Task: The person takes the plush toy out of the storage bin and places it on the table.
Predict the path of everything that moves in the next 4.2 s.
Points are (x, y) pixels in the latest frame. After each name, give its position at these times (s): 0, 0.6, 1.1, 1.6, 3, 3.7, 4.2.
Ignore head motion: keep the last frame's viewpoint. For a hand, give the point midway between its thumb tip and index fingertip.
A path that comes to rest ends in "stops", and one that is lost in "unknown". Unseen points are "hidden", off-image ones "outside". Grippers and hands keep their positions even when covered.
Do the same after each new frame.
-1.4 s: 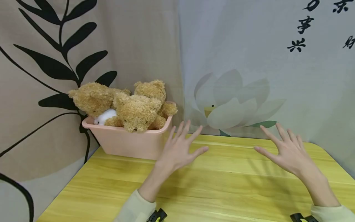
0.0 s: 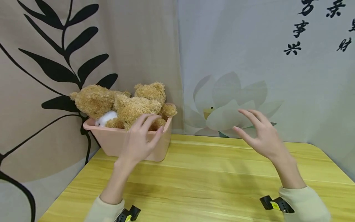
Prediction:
pink plastic storage bin: (130, 141) (130, 141) (130, 141) (133, 141) (148, 157) (165, 161) (175, 159)
tan teddy bear: (136, 113) (136, 113) (136, 113) (136, 113) (136, 113) (170, 129) (179, 128)
left hand: (158, 123) (124, 122) (108, 125) (106, 127) (121, 149) (141, 151) (151, 149)
right hand: (233, 121) (221, 121) (211, 118) (202, 115) (177, 118) (173, 123) (180, 121)

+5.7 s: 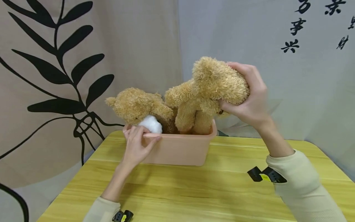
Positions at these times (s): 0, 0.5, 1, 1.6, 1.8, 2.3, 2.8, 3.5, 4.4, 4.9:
tan teddy bear: (206, 93) (238, 76) (256, 80) (250, 114) (250, 121) (246, 131) (243, 132) (241, 131) stops
right hand: (221, 82) (259, 62) (276, 63) (258, 90) (254, 95) (244, 110) (242, 111) (240, 112) (232, 103) (217, 100)

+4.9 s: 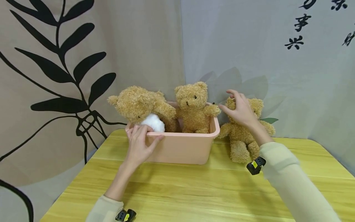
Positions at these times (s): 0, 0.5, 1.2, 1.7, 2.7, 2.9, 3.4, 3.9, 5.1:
tan teddy bear: (194, 109) (194, 109) (192, 110) (190, 114) (190, 113) (191, 111) (191, 106) (211, 85) (297, 68)
right hand: (220, 98) (202, 97) (190, 96) (184, 106) (186, 106) (186, 105) (189, 94) (217, 71) (317, 49)

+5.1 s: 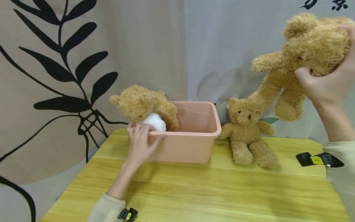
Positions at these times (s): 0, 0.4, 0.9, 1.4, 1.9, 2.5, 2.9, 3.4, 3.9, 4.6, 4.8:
tan teddy bear: (300, 67) (308, 99) (315, 124) (309, 140) (310, 140) (299, 136) stops

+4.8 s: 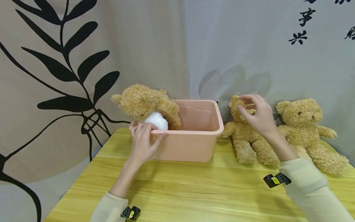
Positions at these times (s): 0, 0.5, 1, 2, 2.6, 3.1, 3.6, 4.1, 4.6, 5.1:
tan teddy bear: (148, 104) (148, 104) (148, 104) (144, 104) (160, 98) (185, 96) (192, 113) (177, 113) (176, 114) (183, 107)
right hand: (236, 102) (208, 108) (183, 109) (146, 96) (172, 81) (201, 75) (202, 91) (177, 102) (169, 112) (181, 99)

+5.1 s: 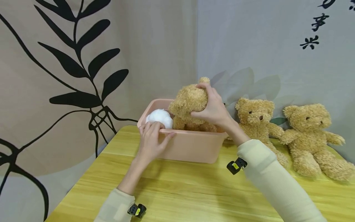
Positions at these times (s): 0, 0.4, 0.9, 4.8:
tan teddy bear: (191, 107) (210, 92) (237, 71) hidden
right hand: (191, 100) (218, 76) (251, 52) unknown

